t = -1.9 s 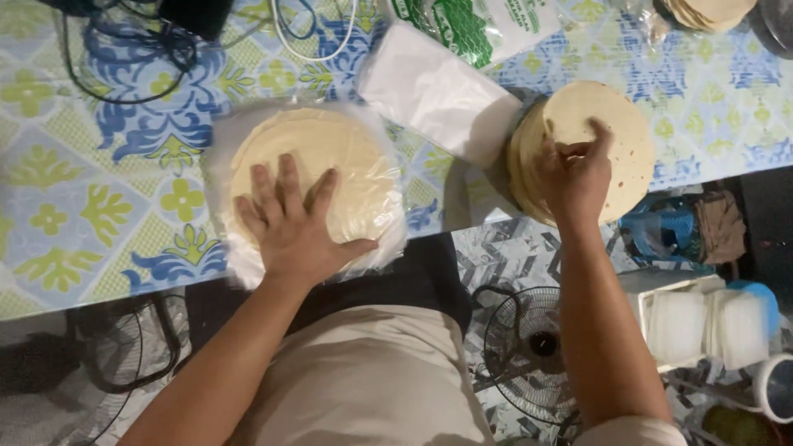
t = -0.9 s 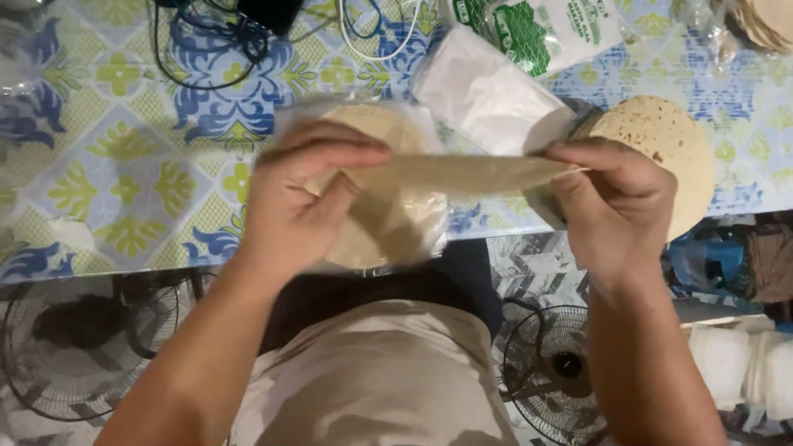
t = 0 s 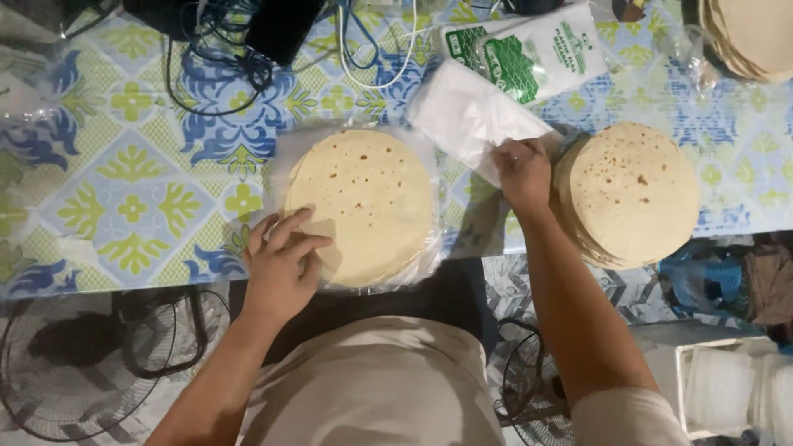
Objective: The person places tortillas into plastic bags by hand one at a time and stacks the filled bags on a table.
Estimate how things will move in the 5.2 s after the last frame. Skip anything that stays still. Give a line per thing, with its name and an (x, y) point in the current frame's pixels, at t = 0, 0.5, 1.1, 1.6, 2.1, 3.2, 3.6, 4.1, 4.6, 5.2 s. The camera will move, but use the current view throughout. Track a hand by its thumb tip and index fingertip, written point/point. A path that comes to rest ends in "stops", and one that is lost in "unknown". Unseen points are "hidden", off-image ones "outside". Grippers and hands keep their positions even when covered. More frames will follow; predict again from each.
round flour tortilla: (636, 192) (636, 192) (636, 192) (636, 192) (636, 192) (636, 192) (636, 192) (636, 192) (636, 192) (649, 179)
clear plastic bag: (477, 121) (466, 145) (363, 216) (483, 174) (441, 132) (368, 191) stops
clear plastic bag: hidden hidden (352, 217) (225, 147) (216, 136) stops
left hand: (312, 258)/(326, 245) (343, 240)/(344, 227) (318, 259)/(324, 256) (229, 166)/(222, 179) (352, 140)/(330, 122) (312, 165)/(271, 116) (414, 224)/(404, 169) (403, 249)/(371, 172) (386, 216)/(357, 169) (413, 245)/(387, 184)
right hand: (495, 155)/(501, 146) (488, 180)/(487, 182) (379, 290)/(382, 257) (530, 191)/(511, 193) (491, 178)/(476, 179) (439, 215)/(455, 194) (437, 215)/(469, 187) (370, 182)/(389, 144) (432, 212)/(446, 174) (607, 177)/(614, 180)

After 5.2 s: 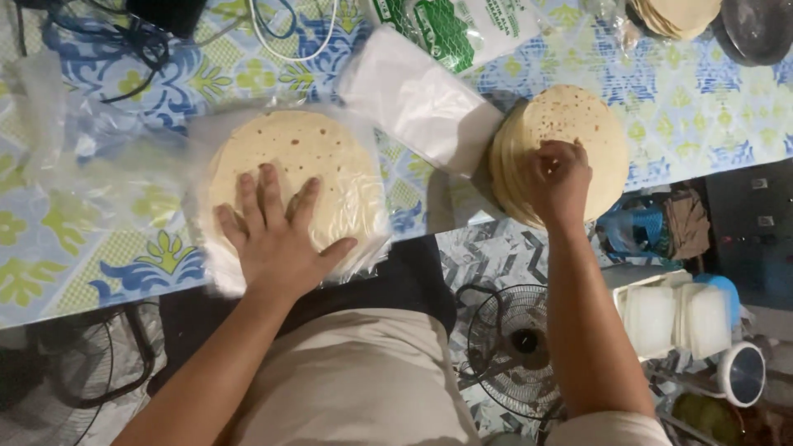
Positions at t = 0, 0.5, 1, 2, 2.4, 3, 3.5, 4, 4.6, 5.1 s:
round flour tortilla: (572, 151) (630, 200) (278, 191) (422, 217) (261, 196) (281, 194) (269, 198) stops
clear plastic bag: (291, 195) (291, 195) (291, 195) (295, 189) (247, 258) hidden hidden hidden hidden hidden
clear plastic bag: (93, 142) (93, 142) (93, 142) (93, 142) (93, 142) (93, 142) (93, 142) (130, 169) (275, 136) (271, 203)
left hand: (351, 245)/(315, 183) (357, 254)/(314, 184) (243, 196)/(247, 148) (390, 266)/(379, 232) (388, 232)/(378, 198) (392, 289)/(393, 265) (117, 182)/(54, 181) (210, 183)/(188, 181) (231, 163)/(209, 146) (243, 234)/(206, 205)
right hand: (538, 151)/(545, 154) (638, 190)/(635, 204) (436, 138)/(427, 125) (477, 133)/(452, 109) (369, 141)/(363, 143) (359, 167)/(369, 157) (304, 210)/(299, 164) (247, 258)/(270, 180) (368, 173)/(358, 175) (346, 200)/(353, 186)

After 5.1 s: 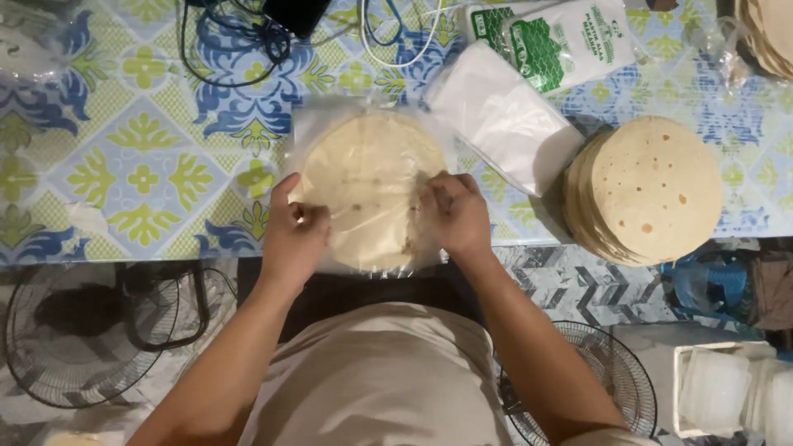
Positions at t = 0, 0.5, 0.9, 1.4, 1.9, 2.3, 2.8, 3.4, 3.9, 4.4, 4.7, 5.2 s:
round flour tortilla: (657, 187) (657, 187) (657, 187) (657, 187) (657, 187) (673, 183) (668, 186) (777, 180) (436, 282) (372, 195) stops
clear plastic bag: (369, 186) (374, 186) (359, 188) (388, 174) (388, 174) (388, 174) (388, 174) (388, 174) (388, 174) hidden hidden hidden
left hand: (325, 211)/(297, 179) (322, 228)/(300, 182) (424, 243)/(426, 179) (407, 243)/(391, 168) (427, 240)/(398, 164) (425, 242)/(399, 165) (426, 241)/(400, 165) (421, 243)/(393, 167) (386, 228)/(386, 195) (309, 247)/(334, 229) (304, 254)/(331, 232) (308, 249)/(321, 230)
right hand: (422, 197)/(430, 185) (449, 190)/(459, 185) (457, 189)/(480, 169) (406, 176)/(421, 138) (456, 194)/(470, 155) (598, 181)/(604, 179) (616, 180)/(624, 182) (790, 191)/(790, 207) (534, 227)/(529, 221) (441, 249)/(428, 223) (500, 163)/(509, 165) (535, 133)/(538, 134)

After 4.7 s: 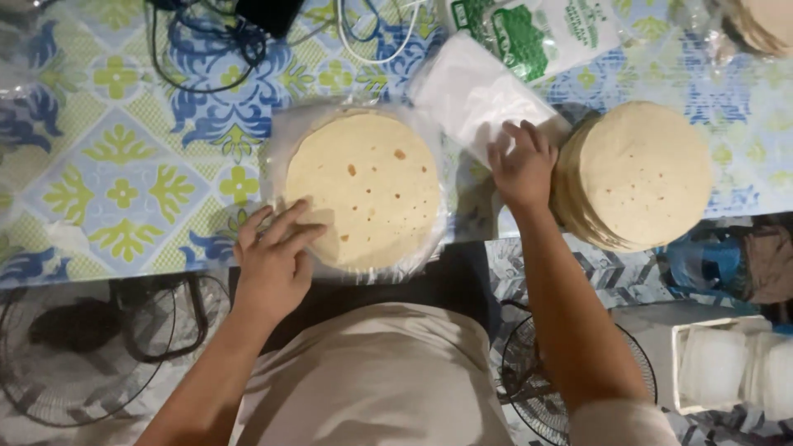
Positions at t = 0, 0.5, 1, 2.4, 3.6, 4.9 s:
clear plastic bag: hidden (481, 111) (479, 105) (362, 200) (479, 141) (356, 184)
clear plastic bag: hidden hidden hidden (352, 202) (270, 129) (177, 127)
clear plastic bag: hidden hidden hidden (383, 192) (550, 38) (550, 38)
left hand: (298, 257)/(323, 233) (301, 251)/(313, 231) (316, 256)/(325, 236) (326, 237)/(318, 245) (229, 111)/(223, 121) (295, 185)/(295, 161)
right hand: (488, 150)/(497, 152) (521, 118)/(524, 119) (477, 128)/(483, 121) (384, 227)/(379, 216) (530, 175)/(523, 172) (438, 175)/(455, 164)

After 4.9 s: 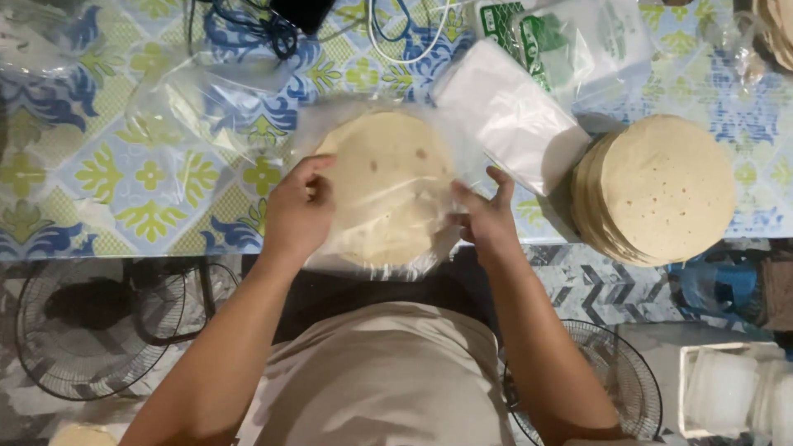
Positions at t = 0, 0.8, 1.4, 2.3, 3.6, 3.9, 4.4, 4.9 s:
round flour tortilla: (669, 187) (669, 187) (669, 187) (669, 187) (680, 197) (787, 193) (470, 297) (376, 197)
left hand: (326, 182)/(328, 159) (340, 218)/(322, 181) (405, 219)/(394, 157) (420, 245)/(404, 168) (423, 235)/(387, 172) (421, 235)/(385, 173) (418, 285)/(421, 263) (292, 244)/(315, 223)
right hand: (467, 184)/(483, 174) (457, 237)/(454, 229) (380, 216)/(383, 191) (378, 193)/(388, 157) (670, 180)/(683, 185) outside/(792, 202) (571, 267)/(567, 258) (435, 250)/(423, 228)

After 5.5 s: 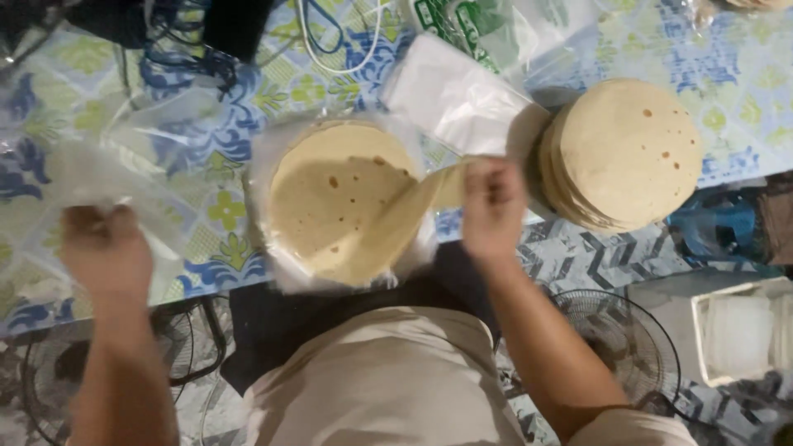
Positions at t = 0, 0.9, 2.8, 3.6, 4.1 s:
round flour tortilla: (403, 221) (496, 87) stops
clear plastic bag: (118, 211) (319, 222) hidden (351, 222) (342, 225)
left hand: (122, 224)/(111, 217) (332, 220)/(318, 190) unknown
right hand: (467, 173)/(466, 176) (437, 208)/(427, 174) (374, 191)/(382, 184) (440, 237)/(457, 211) (429, 246)/(445, 212)

